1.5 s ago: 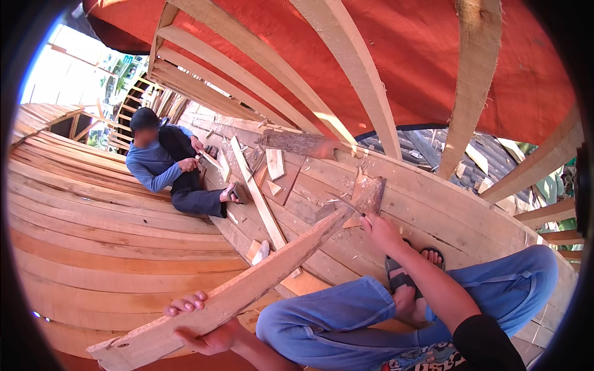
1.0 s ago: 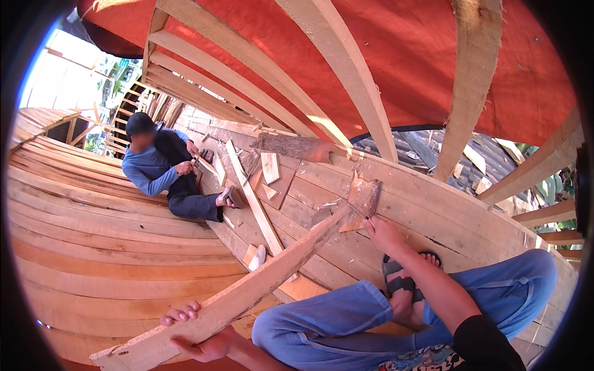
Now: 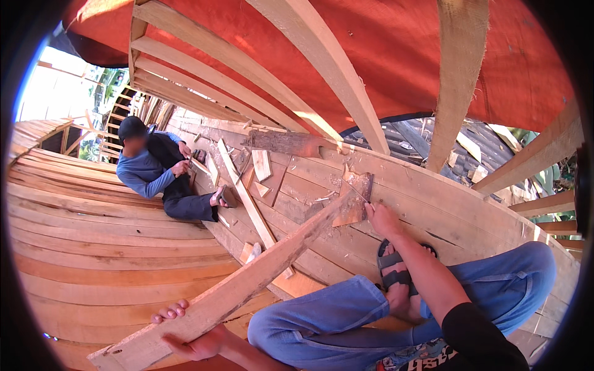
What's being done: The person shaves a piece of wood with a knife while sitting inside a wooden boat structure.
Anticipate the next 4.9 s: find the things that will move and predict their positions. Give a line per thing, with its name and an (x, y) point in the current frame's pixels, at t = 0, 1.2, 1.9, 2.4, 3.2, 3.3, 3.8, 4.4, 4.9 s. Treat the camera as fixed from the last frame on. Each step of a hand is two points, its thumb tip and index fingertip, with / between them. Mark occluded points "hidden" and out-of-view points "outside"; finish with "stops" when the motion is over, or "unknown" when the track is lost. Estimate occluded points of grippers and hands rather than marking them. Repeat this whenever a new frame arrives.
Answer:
long tapered wooden plank: (241, 286) (251, 280) (256, 275) (261, 274) (257, 278) (258, 277) (239, 280) (231, 291) (232, 290)
curved knife: (360, 196) (361, 193) (365, 191) (354, 193) (357, 194) (366, 190) (329, 216) (307, 233) (290, 244)
left hand: (164, 338)/(160, 320) (162, 336)/(158, 317) (164, 335)/(159, 317) (165, 344)/(158, 318) (166, 341)/(161, 323) (165, 338)/(159, 321) (163, 323)/(162, 309) (168, 330)/(165, 314) (164, 330)/(162, 313)
right hand: (365, 207)/(371, 213) (369, 203)/(376, 210) (370, 203)/(378, 209) (366, 202)/(374, 210) (369, 200)/(376, 208) (372, 200)/(378, 208) (340, 230)/(353, 231) (325, 251)/(337, 251) (312, 260)/(326, 257)

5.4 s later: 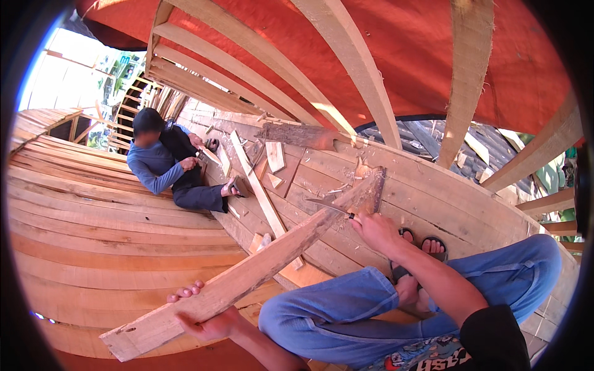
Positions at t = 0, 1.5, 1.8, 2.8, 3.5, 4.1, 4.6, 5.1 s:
curved knife: (335, 208) (311, 225) (354, 202) (324, 217) (353, 201) (342, 200) (373, 192) (366, 192)
right hand: (347, 226)/(359, 224) (330, 241)/(343, 240) (358, 219)/(369, 220) (343, 231)/(353, 230) (364, 218)/(373, 220) (356, 217)/(367, 218) (379, 202)/(388, 205) (373, 204)/(381, 206)

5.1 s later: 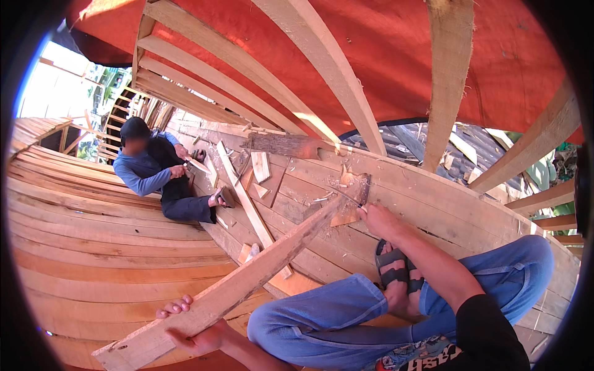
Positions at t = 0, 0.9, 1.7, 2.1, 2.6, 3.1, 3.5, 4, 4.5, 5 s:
curved knife: (352, 199) (321, 210) (331, 204) (323, 206) (357, 195) (362, 192) (361, 193) (364, 193) (366, 194) (345, 198)
right hand: (359, 211)/(368, 213) (338, 221)/(348, 221) (353, 213)/(362, 215) (344, 216)/(354, 217) (363, 208)/(372, 210) (371, 204)/(379, 205) (365, 204)/(372, 206) (368, 204)/(375, 207) (371, 208)/(377, 209) (354, 212)/(362, 211)

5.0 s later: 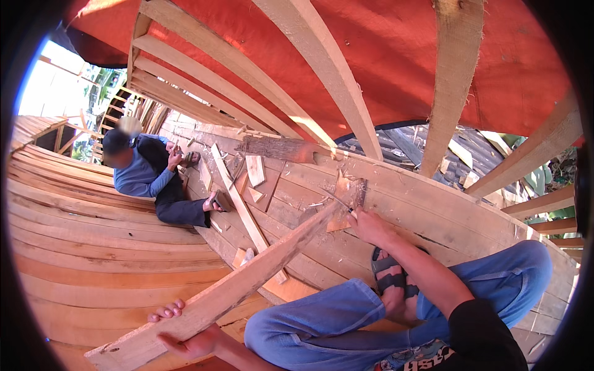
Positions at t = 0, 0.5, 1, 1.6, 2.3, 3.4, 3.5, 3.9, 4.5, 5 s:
long tapered wooden plank: (236, 287) (148, 183) (165, 128) (125, 162) (152, 168) (166, 183) (181, 211) (220, 256) (227, 265) (228, 267)
curved knife: (341, 202) (323, 154) (391, 41) (374, 58) (356, 73) (349, 150) (340, 188) (319, 218) (296, 231) (307, 228)
left hand: (158, 335)/(155, 316) (104, 177)/(123, 139) (161, 117)/(165, 109) (109, 152)/(124, 130) (111, 148)/(121, 120) (93, 186)/(118, 152) (99, 216)/(119, 183) (133, 279)/(139, 271) (146, 290)/(150, 287) (155, 292)/(155, 287)
right hand: (350, 216)/(357, 215) (342, 182)/(352, 186) (399, 113)/(407, 122) (392, 127)/(406, 134) (378, 143)/(391, 147) (363, 179)/(365, 195) (351, 209)/(355, 216) (327, 238)/(334, 240) (321, 242)/(330, 244) (324, 241)/(335, 242)

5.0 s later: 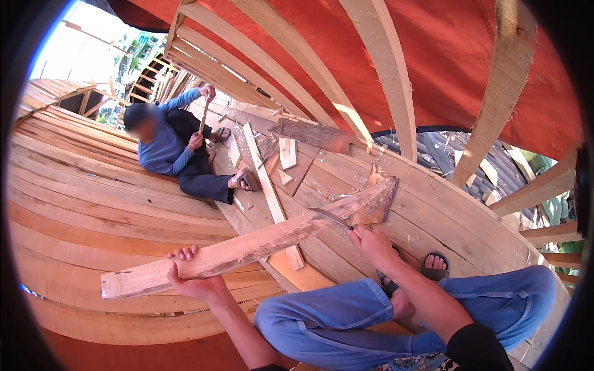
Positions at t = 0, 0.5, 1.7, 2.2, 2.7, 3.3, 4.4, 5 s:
long tapered wooden plank: (252, 247) (238, 252) (240, 250) (253, 245) (255, 245) (260, 241) (263, 245) (266, 243)
curved knife: (335, 219) (315, 229) (336, 213) (343, 215) (348, 213) (342, 211) (354, 207) (366, 208)
left hand: (172, 263)/(172, 258) (172, 265)/(170, 256) (170, 265)/(169, 255) (169, 264)/(169, 256) (168, 263)/(168, 255) (166, 262)/(166, 252) (155, 281)/(170, 267) (154, 282)/(171, 264)
right hand: (350, 234)/(360, 236) (336, 245)/(347, 244) (350, 235)/(360, 236) (355, 234)/(361, 237) (365, 229)/(370, 231) (363, 225)/(367, 230) (366, 225)/(372, 228) (370, 222)/(374, 228)

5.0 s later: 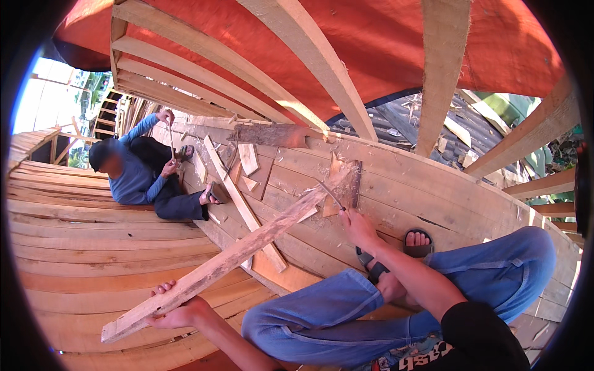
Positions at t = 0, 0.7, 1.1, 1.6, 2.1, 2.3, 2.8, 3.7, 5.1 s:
long tapered wooden plank: (236, 254) (190, 246) (184, 166) (201, 141) (211, 150) (213, 155) (219, 153) (218, 163) (230, 163)
curved knife: (333, 197) (338, 181) (356, 175) (348, 156) (336, 156) (337, 160) (345, 160) (338, 159) (344, 151)
left hand: (144, 313)/(154, 292) (122, 269)/(126, 253) (107, 112)/(104, 136) (115, 80)/(104, 104) (121, 84)/(113, 116) (120, 90)/(112, 125) (128, 81)/(112, 117) (112, 89)/(107, 119) (115, 91)/(109, 125)
right hand: (339, 210)/(347, 215) (345, 197)/(351, 202) (357, 183)/(359, 193) (356, 172)/(362, 186) (345, 167)/(351, 186) (344, 168)/(351, 186) (351, 168)/(354, 187) (344, 165)/(351, 185) (347, 166)/(350, 175)

